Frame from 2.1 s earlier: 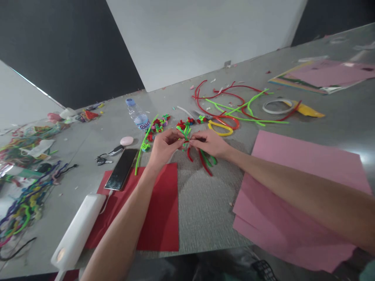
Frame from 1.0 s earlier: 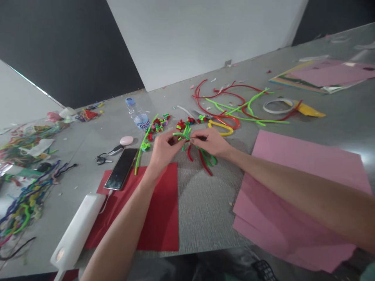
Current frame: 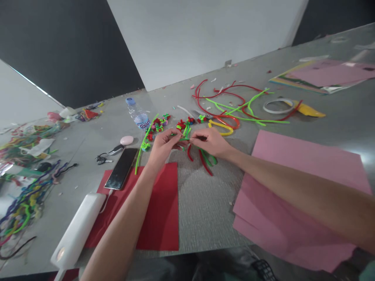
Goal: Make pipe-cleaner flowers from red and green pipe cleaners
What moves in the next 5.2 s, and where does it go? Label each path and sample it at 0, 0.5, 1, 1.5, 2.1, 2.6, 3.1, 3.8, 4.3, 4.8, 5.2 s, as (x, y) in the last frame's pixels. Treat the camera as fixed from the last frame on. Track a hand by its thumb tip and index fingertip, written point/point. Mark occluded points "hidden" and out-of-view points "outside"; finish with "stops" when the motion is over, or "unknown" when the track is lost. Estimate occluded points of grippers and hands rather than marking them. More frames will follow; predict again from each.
left hand: (185, 134)/(183, 138) (188, 141)/(186, 139) (189, 140)/(186, 137) (187, 139)/(182, 131) (187, 136)/(183, 135) (186, 135)/(186, 148) (187, 147)/(185, 145) (186, 143)/(184, 145) (188, 139)/(188, 141) (185, 130)/(186, 142) (186, 132)/(187, 145)

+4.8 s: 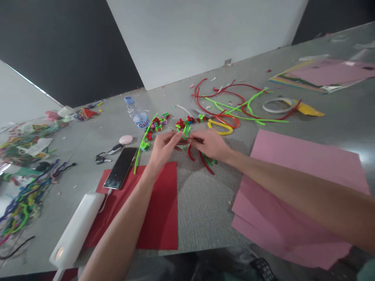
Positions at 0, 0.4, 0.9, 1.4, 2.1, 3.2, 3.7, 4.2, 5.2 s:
left hand: (184, 130)/(185, 142) (185, 131)/(186, 144) (187, 140)/(186, 135) (186, 139)/(186, 134) (185, 139)/(183, 127) (181, 141)/(183, 137) (183, 137)/(183, 141) (183, 142)/(182, 135) (186, 141)/(184, 138)

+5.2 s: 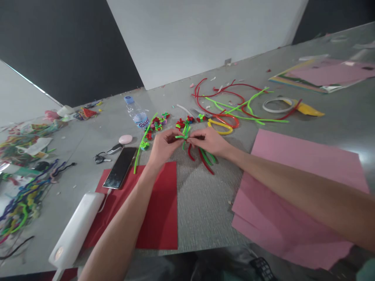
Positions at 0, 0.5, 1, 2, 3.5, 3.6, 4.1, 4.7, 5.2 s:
left hand: (185, 141)/(184, 137) (186, 142)/(186, 138) (178, 128)/(182, 135) (186, 142)/(188, 138) (187, 143)/(187, 138) (186, 141)/(188, 139) (186, 134)/(186, 143) (188, 142)/(185, 139) (186, 141)/(184, 137)

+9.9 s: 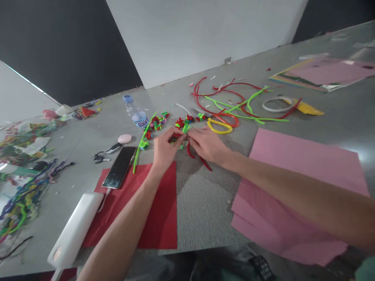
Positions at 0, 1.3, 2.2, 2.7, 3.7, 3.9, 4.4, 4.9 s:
left hand: (185, 136)/(184, 137) (183, 135)/(183, 140) (184, 141)/(186, 133) (185, 140)/(185, 131) (187, 138)/(187, 144) (187, 141)/(187, 140) (188, 141)/(186, 135) (189, 142)/(188, 135)
right hand: (189, 138)/(187, 143) (189, 139)/(188, 144) (190, 139)/(195, 145) (191, 139)/(196, 143) (188, 142)/(190, 147) (187, 140)/(191, 145) (189, 140)/(195, 146) (187, 140)/(197, 146)

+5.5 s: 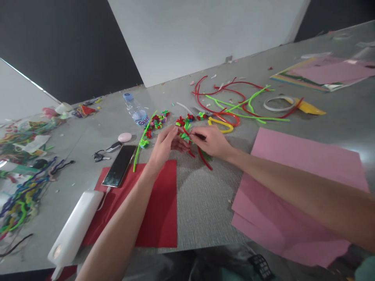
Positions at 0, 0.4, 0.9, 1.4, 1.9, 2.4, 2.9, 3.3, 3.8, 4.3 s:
left hand: (179, 127)/(184, 134) (187, 135)/(183, 136) (187, 143)/(185, 134) (186, 138)/(184, 129) (182, 140)/(184, 138) (185, 137)/(182, 140) (186, 138)/(181, 130) stops

